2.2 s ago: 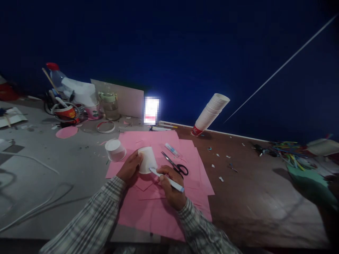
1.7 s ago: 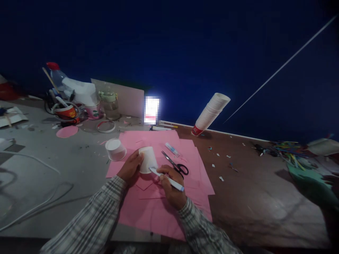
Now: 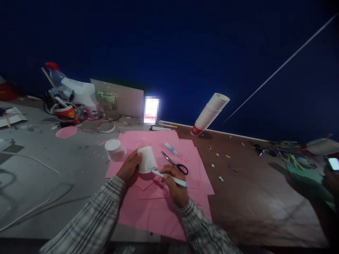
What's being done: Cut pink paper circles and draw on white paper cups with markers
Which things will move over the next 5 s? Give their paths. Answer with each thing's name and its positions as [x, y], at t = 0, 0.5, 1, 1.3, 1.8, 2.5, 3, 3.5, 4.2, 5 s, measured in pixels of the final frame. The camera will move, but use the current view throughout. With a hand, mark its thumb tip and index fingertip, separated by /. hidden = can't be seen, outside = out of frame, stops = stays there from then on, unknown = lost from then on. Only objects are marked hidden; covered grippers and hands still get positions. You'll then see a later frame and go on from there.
white marker with blue tip: [170, 179] [178, 171] [177, 173] [174, 174] [173, 174] [176, 173] [172, 176] [172, 176] [178, 170] [173, 175]
right hand: [165, 174]/[159, 175] [173, 166]/[168, 164] [172, 168]/[167, 167] [169, 170]/[164, 169] [168, 171]/[163, 171] [172, 168]/[166, 169] [167, 172]/[162, 172] [167, 172]/[162, 172] [179, 162]/[167, 163] [167, 170]/[159, 173]

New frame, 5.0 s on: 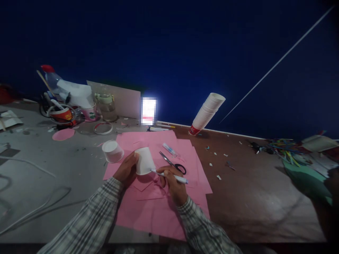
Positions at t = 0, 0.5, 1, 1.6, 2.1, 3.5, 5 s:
white marker with blue tip: [170, 176] [176, 171] [174, 172] [172, 173] [173, 173] stops
right hand: [164, 170]/[156, 174] [173, 165]/[165, 165] [171, 165]/[163, 168] [167, 167]/[160, 171] [168, 166]/[162, 169] stops

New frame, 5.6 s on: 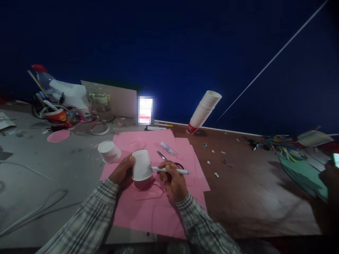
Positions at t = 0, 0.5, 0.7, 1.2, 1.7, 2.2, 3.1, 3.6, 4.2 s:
white paper cup: [141, 165] [141, 165] [142, 166] [141, 161] [148, 166] [153, 163] [150, 168] stops
white marker with blue tip: [170, 170] [176, 168] [173, 168] [171, 174] [163, 171] [166, 168] [174, 161] [175, 167] [172, 166]
left hand: [135, 157]/[145, 152] [134, 157]/[144, 152] [134, 157]/[144, 152] [135, 153]/[144, 151] [141, 157]/[148, 154] [156, 181]/[146, 150] [154, 176]/[151, 158] [155, 174]/[151, 163] [155, 175]/[151, 161]
right hand: [166, 164]/[159, 168] [174, 160]/[167, 165] [172, 162]/[164, 164] [163, 166]/[161, 157] [158, 173]/[154, 162] [160, 167]/[158, 163] [182, 155]/[168, 155] [171, 160]/[167, 166] [167, 160]/[164, 165]

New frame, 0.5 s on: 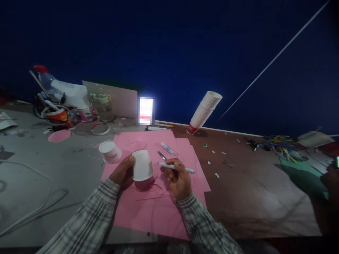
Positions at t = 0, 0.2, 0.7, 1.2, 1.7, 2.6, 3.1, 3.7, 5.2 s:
white paper cup: [142, 165] [142, 166] [142, 161] [148, 166] [154, 163] [151, 168] stops
white marker with blue tip: [176, 168] [174, 169] [172, 174] [163, 171] [166, 168] [174, 162] [176, 167] [173, 167] [172, 164]
left hand: [135, 157]/[145, 152] [134, 157]/[145, 152] [136, 153]/[144, 151] [142, 157]/[149, 154] [157, 182]/[147, 150] [155, 176]/[152, 158] [156, 174]/[152, 163] stops
right hand: [175, 161]/[168, 165] [173, 162]/[165, 164] [163, 166]/[162, 157] [158, 173]/[155, 162] [161, 168]/[158, 163] [183, 156]/[169, 155] [171, 160]/[168, 166] [168, 160]/[164, 165] [169, 157]/[166, 164]

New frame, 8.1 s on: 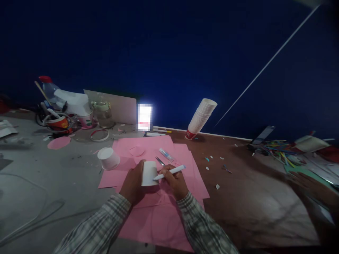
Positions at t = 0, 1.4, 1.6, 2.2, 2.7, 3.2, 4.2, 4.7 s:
left hand: [154, 182]/[150, 169] [153, 184]/[150, 171] [152, 184]/[150, 168] [153, 183]/[150, 169] [152, 182]/[147, 162] [148, 181]/[147, 162] [157, 184]/[150, 171] [156, 183]/[150, 170]

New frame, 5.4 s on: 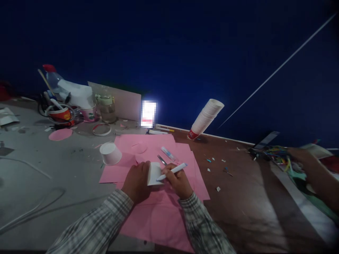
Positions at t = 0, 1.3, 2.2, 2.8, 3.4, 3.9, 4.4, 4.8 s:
white paper cup: [156, 174] [156, 173] [155, 174] [154, 172] [152, 168] stops
white marker with blue tip: [172, 171] [171, 170] [170, 172] [181, 166] [166, 179] [167, 179] [174, 173] [174, 169]
left hand: [155, 181]/[151, 169] [152, 182]/[151, 168] [151, 183]/[151, 170] [156, 180]/[151, 167] [156, 178]/[147, 158] [158, 178]/[149, 158] [159, 179]/[150, 160] [158, 180]/[154, 162]
right hand: [164, 168]/[164, 174] [162, 170]/[163, 175] [162, 170]/[162, 175] [175, 162]/[168, 159] [163, 179]/[159, 170] [162, 180]/[160, 171] [166, 177]/[166, 164] [169, 166]/[163, 167]

